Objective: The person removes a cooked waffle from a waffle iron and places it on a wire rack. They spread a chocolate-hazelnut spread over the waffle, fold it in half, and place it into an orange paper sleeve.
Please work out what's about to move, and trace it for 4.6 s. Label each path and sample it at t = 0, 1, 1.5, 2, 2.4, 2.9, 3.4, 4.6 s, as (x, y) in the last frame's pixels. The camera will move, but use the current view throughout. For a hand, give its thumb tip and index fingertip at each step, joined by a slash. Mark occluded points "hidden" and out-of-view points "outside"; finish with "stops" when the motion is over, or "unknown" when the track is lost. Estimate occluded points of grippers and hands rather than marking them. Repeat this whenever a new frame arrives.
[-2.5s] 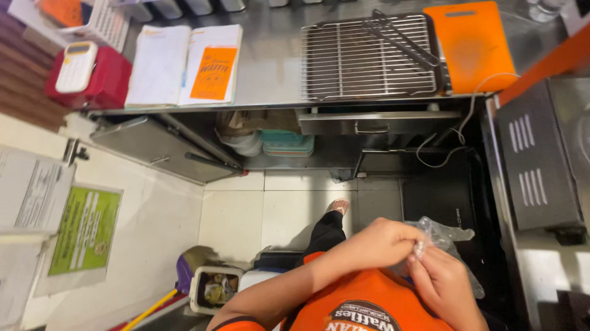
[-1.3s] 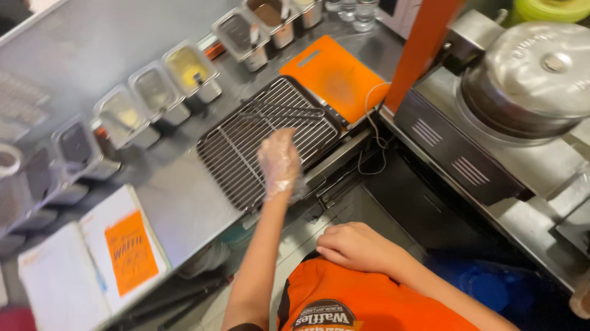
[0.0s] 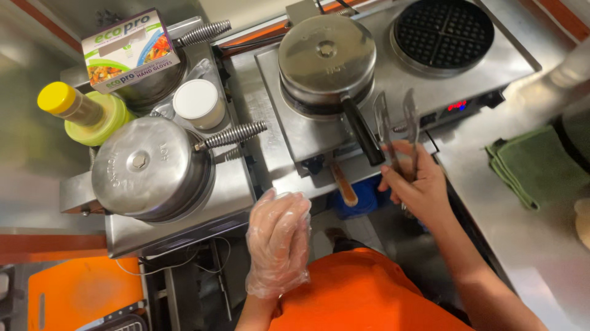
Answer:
metal tongs: (399, 138) (437, 58) (428, 57) (421, 56) (416, 55) (432, 37) (428, 29) (391, 18)
round waffle iron lid with black handle: (326, 57) outside hidden hidden hidden hidden hidden hidden
left hand: (304, 217)/(305, 200) (337, 172)/(341, 155) (323, 202)/(325, 187) (325, 185)/(329, 171) (335, 113)/(337, 109) (375, 96)/(368, 96) (376, 92)/(363, 92) (379, 72)/(363, 80)
right hand: (384, 170)/(387, 151) outside unknown

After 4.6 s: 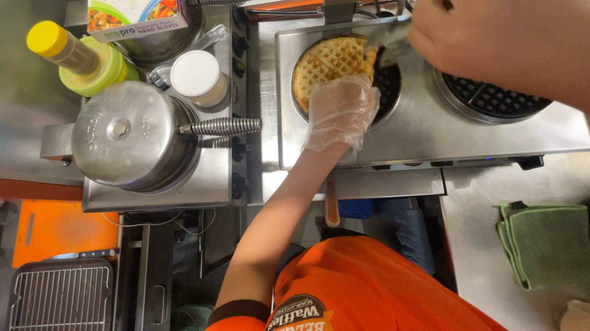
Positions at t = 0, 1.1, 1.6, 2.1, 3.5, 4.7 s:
metal tongs: (406, 39) (415, 74) (395, 112) (392, 73) (189, 281) (109, 285)
round golden waffle: (336, 75) (368, 78) (365, 92) (368, 75) (94, 318) outside
left hand: (383, 88)/(365, 89) (373, 90)/(347, 74) (343, 91)/(343, 85) (346, 60)/(348, 32) (98, 315)/(117, 281) outside/(57, 327)
right hand: (451, 15)/(458, 18) (423, 84)/(428, 68) (394, 126)/(401, 103) (407, 90)/(416, 77) (178, 305)/(154, 294) (192, 282)/(181, 270)

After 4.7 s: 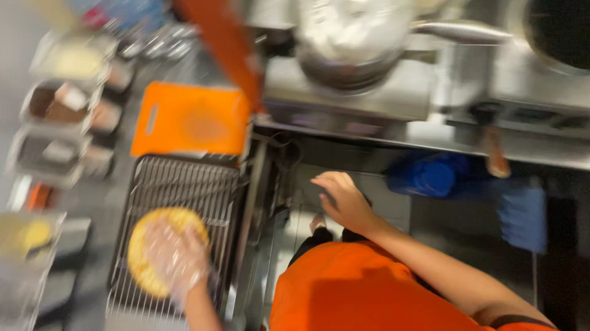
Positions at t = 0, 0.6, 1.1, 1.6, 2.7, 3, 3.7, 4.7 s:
metal tongs: (198, 195) (198, 195) (198, 195) (198, 195) (221, 199) (205, 226) (195, 230) (198, 137)
round golden waffle: (168, 250) (174, 249) (174, 249) (174, 249) (155, 255) (155, 260) (145, 254) (158, 124)
black waffle iron knob: (484, 112) (502, 101) (508, 92) hidden hidden hidden hidden hidden
left hand: (190, 227)/(159, 215) (208, 202)/(179, 188) (211, 203)/(183, 191) (195, 250)/(168, 243) (130, 236)/(130, 227) (125, 252)/(124, 247) outside (64, 320)/(61, 313)
right hand: (322, 196)/(314, 180) (496, 108)/(493, 124) (505, 98)/(492, 115) (325, 202)/(319, 196) (214, 209)/(210, 195) (191, 234)/(180, 221) (178, 237)/(172, 230) (196, 157)/(205, 155)

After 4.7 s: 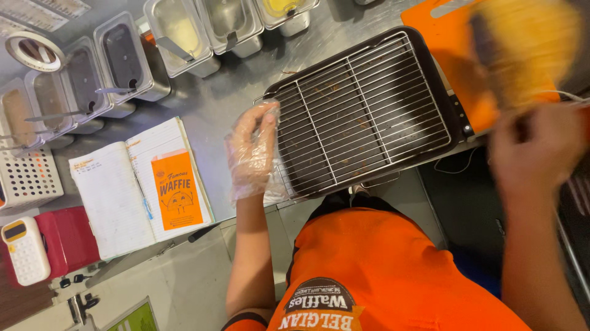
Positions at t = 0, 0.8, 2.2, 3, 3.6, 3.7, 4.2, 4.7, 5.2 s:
metal tongs: (502, 92) (392, 130) (473, 89) (433, 113) (515, 81) (525, 77) (399, 161) (509, 63) (510, 87)
round golden waffle: (525, 48) (370, 123) (468, 52) (392, 111) (516, 47) (554, 35) (356, 127) (516, 34) (506, 55)
left hand: (273, 114)/(273, 103) (340, 103)/(339, 92) (268, 112)/(258, 94) (274, 116)/(266, 96) (272, 113)/(268, 100) (282, 112)/(278, 100) (335, 117)/(334, 100) (282, 110)/(273, 88) (269, 114)/(260, 95)
right hand: (497, 121)/(506, 131) (410, 156)/(417, 151) (482, 120)/(497, 125) (452, 139)/(464, 142) (525, 115)/(539, 117) (522, 116)/(535, 118) (419, 176)/(417, 156) (509, 102)/(525, 102) (507, 117)/(526, 123)

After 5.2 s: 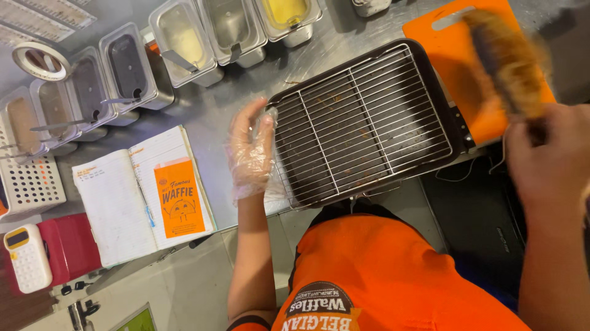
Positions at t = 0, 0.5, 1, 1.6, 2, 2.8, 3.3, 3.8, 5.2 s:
metal tongs: (510, 94) (385, 164) (401, 164) (407, 122) (416, 160) (401, 174) (421, 170) (392, 175) (445, 110)
round golden waffle: (507, 63) (332, 133) (326, 130) stops
left hand: (273, 117)/(264, 98) (310, 117)/(306, 97) (345, 118)/(330, 85) (345, 126)/(338, 92) (347, 128)/(343, 93) (361, 129)/(347, 87) (372, 131)/(343, 92) (368, 121)/(335, 86) (333, 126)/(327, 85)
right hand: (507, 124)/(526, 130) (401, 180)/(406, 169) (420, 177)/(424, 163) (421, 143)/(430, 130) (431, 183)/(437, 168) (426, 186)/(424, 170) (444, 189)/(441, 174) (419, 186)/(416, 170) (462, 134)/(471, 119)

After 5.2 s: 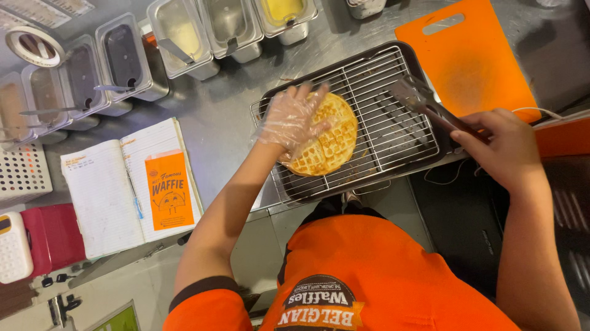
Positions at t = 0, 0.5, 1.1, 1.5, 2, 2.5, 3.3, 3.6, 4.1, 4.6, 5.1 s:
metal tongs: (437, 112) (409, 179) (377, 158) (511, 96) (491, 106) (484, 97) (414, 127) (386, 165) (451, 120) (460, 127) (345, 165)
round golden waffle: (315, 133) (315, 133) (359, 134) (521, 53) (475, 71) (467, 68) (374, 115) (325, 145) (410, 101) (420, 109) (317, 163)
left hand: (329, 124)/(324, 84) (291, 139)/(273, 161) (323, 147)/(306, 129) (295, 140)/(292, 128) (257, 123)/(258, 116) (257, 121)/(260, 115) (303, 126)/(288, 97) (303, 127)/(306, 115) (284, 146)/(280, 117) (255, 126)/(256, 115) (277, 135)/(310, 121)
right hand: (453, 136)/(462, 121) (419, 197)/(418, 192) (383, 176)/(383, 169) (510, 148)/(518, 142) (511, 142)/(517, 137) (511, 134)/(517, 130) (443, 158)/(445, 142) (420, 186)/(413, 157) (466, 135)/(477, 127) (455, 157)/(466, 146) (372, 186)/(374, 177)

